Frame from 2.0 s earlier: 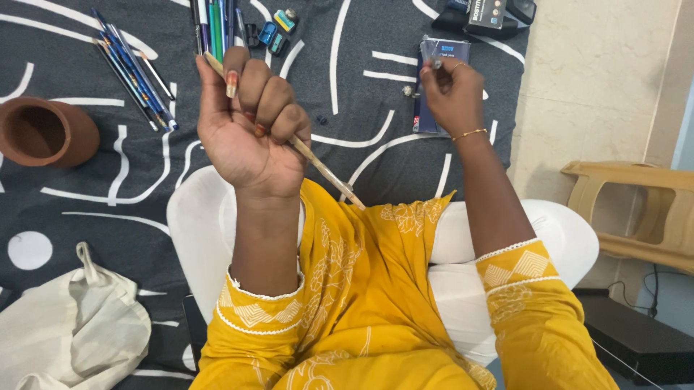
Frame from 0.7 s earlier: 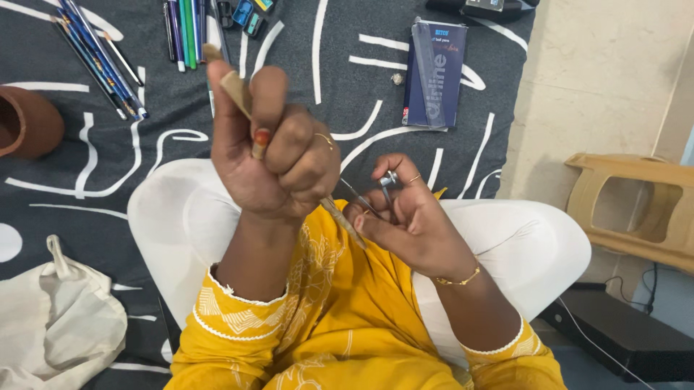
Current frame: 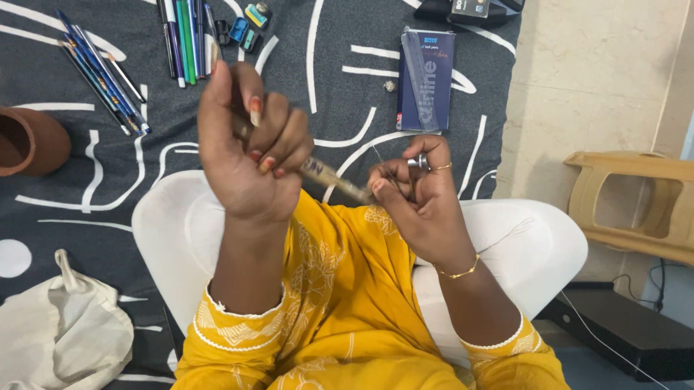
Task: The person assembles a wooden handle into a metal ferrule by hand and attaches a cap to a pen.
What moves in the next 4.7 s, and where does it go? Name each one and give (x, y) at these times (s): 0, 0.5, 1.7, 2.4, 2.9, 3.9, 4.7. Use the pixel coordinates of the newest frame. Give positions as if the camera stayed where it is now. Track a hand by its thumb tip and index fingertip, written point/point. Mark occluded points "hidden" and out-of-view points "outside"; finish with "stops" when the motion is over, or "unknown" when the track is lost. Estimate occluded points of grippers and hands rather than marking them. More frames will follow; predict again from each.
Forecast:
miniature wooden cricket bat: (298, 160) (289, 186) (288, 151) (296, 160) (273, 153) (285, 167) (271, 191)
small metal screwdriver: (413, 164) (352, 192) (428, 173) (412, 166) (387, 160) (389, 199) (346, 210)
long strip of clear tape: hidden hidden (359, 164) (342, 174) (338, 170) (330, 186) (313, 222)
left hand: (204, 72)/(248, 119) (167, 93)/(206, 144) (156, 114)/(219, 142) (182, 80)/(231, 139) (141, 111)/(204, 148) (176, 74)/(219, 137) (181, 79)/(210, 152)
right hand: (380, 185)/(405, 157) (349, 223)/(341, 187) (371, 180)/(417, 124) (377, 170)/(427, 101) (367, 195)/(360, 117) (371, 193)/(393, 119) (339, 234)/(303, 185)

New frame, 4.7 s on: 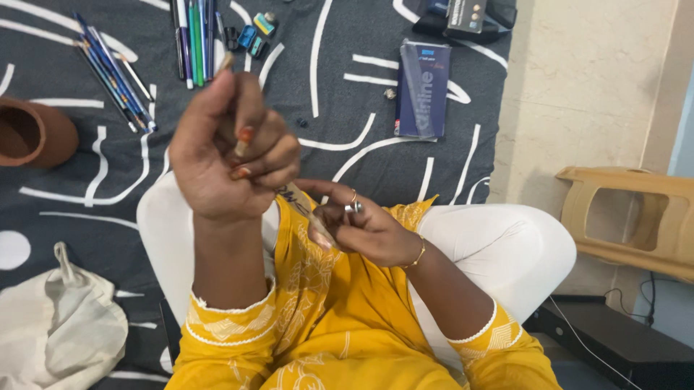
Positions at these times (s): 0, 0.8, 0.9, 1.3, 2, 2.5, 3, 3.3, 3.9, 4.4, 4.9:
miniature wooden cricket bat: (280, 184) (285, 204) (306, 207) (308, 184) (301, 173) (296, 167) (280, 173) (304, 202) (297, 163) (305, 164) (288, 207)
small metal screwdriver: (349, 208) (405, 216) (439, 218) (408, 196) (441, 180) (379, 230) (385, 228) (462, 197) (406, 237) (409, 241) (465, 194)
long strip of clear tape: (317, 219) (346, 190) (366, 196) (360, 203) (356, 168) (341, 213) (343, 176) (372, 174) (355, 192) (370, 179) (370, 212)
left hand: (206, 72)/(228, 141) (204, 250)/(266, 242) (261, 224)/(300, 227) (223, 92)/(251, 150) (270, 117)/(298, 160) (221, 63)/(245, 121) (140, 168)/(211, 186) (255, 205)/(299, 220) (210, 64)/(231, 120) (198, 91)/(236, 144) (171, 95)/(205, 160)
right hand: (342, 231)/(308, 183) (372, 226)/(381, 191) (379, 215)/(410, 186) (366, 199)/(389, 172) (406, 179)/(416, 142) (363, 220)/(367, 166) (363, 251)/(366, 202) (418, 195)/(433, 158) (367, 214)/(428, 152) (370, 201)/(452, 154) (413, 196)/(414, 161)

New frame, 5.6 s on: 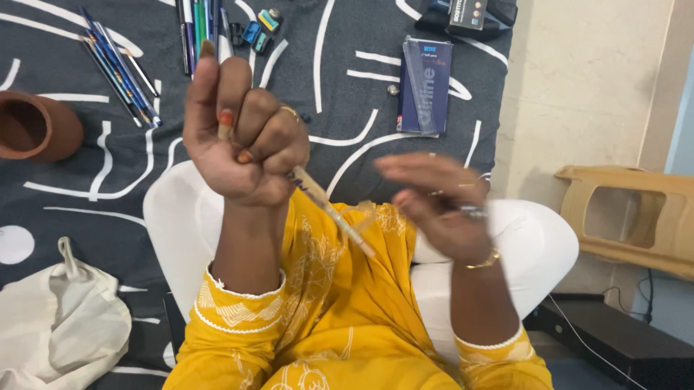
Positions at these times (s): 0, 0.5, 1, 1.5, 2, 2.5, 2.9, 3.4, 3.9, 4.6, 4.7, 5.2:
miniature wooden cricket bat: (295, 175) (288, 146) (259, 139) (262, 137) (256, 125) (259, 125) (260, 127) (261, 127) (260, 129) (263, 137) (262, 134) (273, 129)
small metal screwdriver: (466, 210) (414, 212) (396, 189) (431, 99) (397, 93) (394, 90) (371, 111) (377, 120) (372, 109) (370, 115) (383, 112) (411, 181)
long strip of clear tape: (367, 217) (355, 181) (355, 178) (383, 97) (380, 95) (368, 90) (365, 104) (367, 106) (366, 107) (365, 109) (365, 109) (359, 89)
left hand: (200, 66)/(218, 123) (172, 86)/(223, 125) (150, 49)/(181, 104) (164, 47)/(194, 102) (165, 35)/(194, 90) (171, 32)/(193, 87) (175, 33)/(197, 90) (176, 35)/(199, 88) (179, 36)/(200, 89) (182, 46)/(202, 91) (182, 46)/(204, 91) (180, 41)/(210, 95)
right hand: (399, 199)/(398, 179) (370, 201)/(363, 200) (359, 178)/(356, 180) (403, 87)/(403, 83) (388, 101)/(393, 88) (374, 92)/(372, 89) (375, 110)/(369, 103) (365, 110)/(365, 106) (369, 103)/(374, 91) (385, 114)/(373, 103) (390, 121)/(381, 102) (379, 172)/(374, 162)

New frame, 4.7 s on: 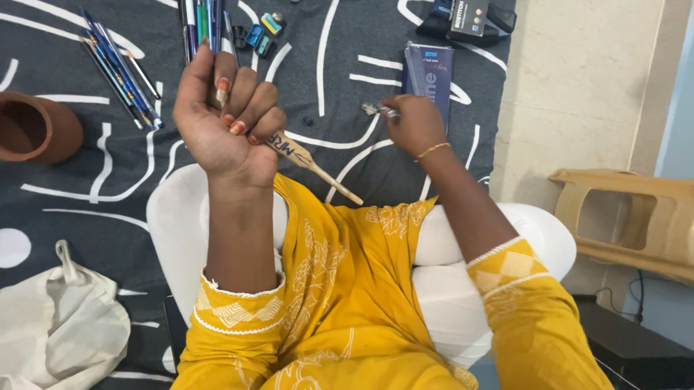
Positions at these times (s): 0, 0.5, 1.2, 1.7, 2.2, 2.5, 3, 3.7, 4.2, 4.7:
miniature wooden cricket bat: (275, 139) (288, 136) (297, 144) (301, 149) (301, 158) (305, 160) (294, 128) (284, 131) (287, 144) (281, 149)
small metal screwdriver: (387, 112) (423, 186) (412, 191) (412, 193) (411, 199) (423, 194) (447, 176) (426, 192) (420, 196) (421, 201)
left hand: (197, 52)/(219, 97) (196, 48)/(227, 102) (188, 70)/(232, 121) (184, 77)/(230, 127) (181, 95)/(228, 141) (183, 100)/(226, 140) (201, 79)/(261, 104) (218, 80)/(262, 125) (239, 100)/(276, 142) (233, 112)/(274, 153)
right hand: (394, 120)/(386, 101) (391, 177)/(386, 167) (387, 178)/(389, 175) (385, 184)/(388, 177) (382, 187)/(383, 181) (388, 184)/(388, 179) (399, 179)/(399, 174) (390, 180)/(396, 172) (386, 183)/(390, 177) (383, 186)/(391, 183)

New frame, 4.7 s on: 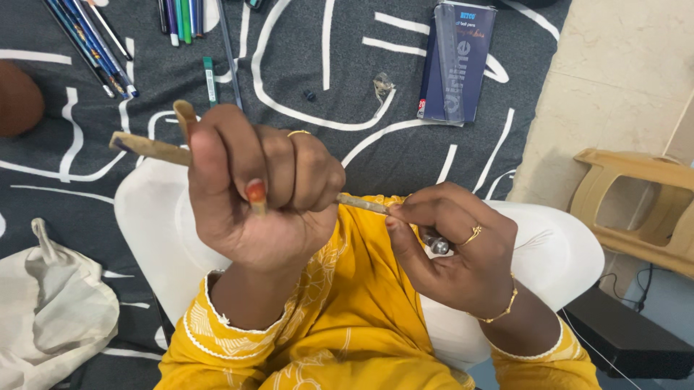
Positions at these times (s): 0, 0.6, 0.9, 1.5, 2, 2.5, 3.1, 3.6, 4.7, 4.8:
miniature wooden cricket bat: (260, 178) (276, 167) (281, 175) (319, 244) (420, 269) (325, 240) (276, 194) (296, 228) (294, 157) (302, 158)
small metal screwdriver: (435, 242) (436, 243) (438, 236) (445, 208) (462, 188) (450, 190) (459, 228) (461, 204) (468, 163) (473, 169)
left hand: (187, 142)/(248, 191) (224, 111)/(265, 174) (232, 125)/(272, 178) (292, 265)/(329, 268) (464, 340)/(446, 319) (332, 267)/(338, 271) (180, 170)/(238, 213) (246, 238)/(265, 261) (195, 111)/(246, 168) (204, 110)/(256, 167)
right hand: (389, 217)/(400, 214) (398, 218)/(412, 217) (411, 215)/(416, 215) (415, 199)/(423, 200) (440, 185)/(439, 182) (418, 177)/(426, 177) (427, 206)/(431, 198) (412, 233)/(433, 154) (391, 182)/(474, 101) (395, 174)/(486, 103)

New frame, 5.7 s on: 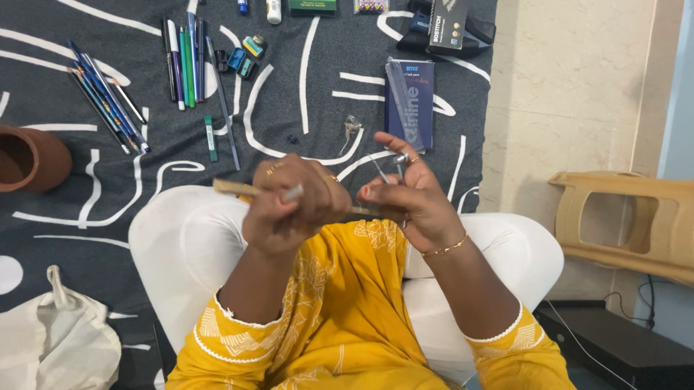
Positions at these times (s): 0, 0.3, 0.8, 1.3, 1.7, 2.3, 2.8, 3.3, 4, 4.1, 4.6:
miniature wooden cricket bat: (304, 202) (280, 184) (301, 161) (301, 161) (321, 201) (290, 165) (288, 153) (297, 166) (300, 164) (302, 163) (310, 179)
small metal screwdriver: (399, 163) (380, 161) (427, 172) (427, 175) (444, 180) (387, 160) (425, 156) (416, 165) (412, 158) (414, 151) (360, 178)
left hand: (287, 199)/(288, 220) (222, 138)/(241, 183) (242, 124)/(264, 152) (244, 122)/(264, 147) (294, 186)/(319, 201) (230, 118)/(253, 156) (211, 130)/(253, 144) (242, 139)/(281, 155) (257, 129)/(293, 153) (264, 128)/(298, 156) (257, 133)/(278, 171)
right hand: (374, 189)/(383, 139) (356, 189)/(353, 158) (363, 184)/(416, 131) (371, 175)/(407, 137) (387, 176)/(426, 144) (369, 169)/(368, 141) (372, 166)/(412, 119) (382, 169)/(410, 122) (367, 175)/(381, 134) (371, 169)/(384, 129) (356, 198)/(339, 173)

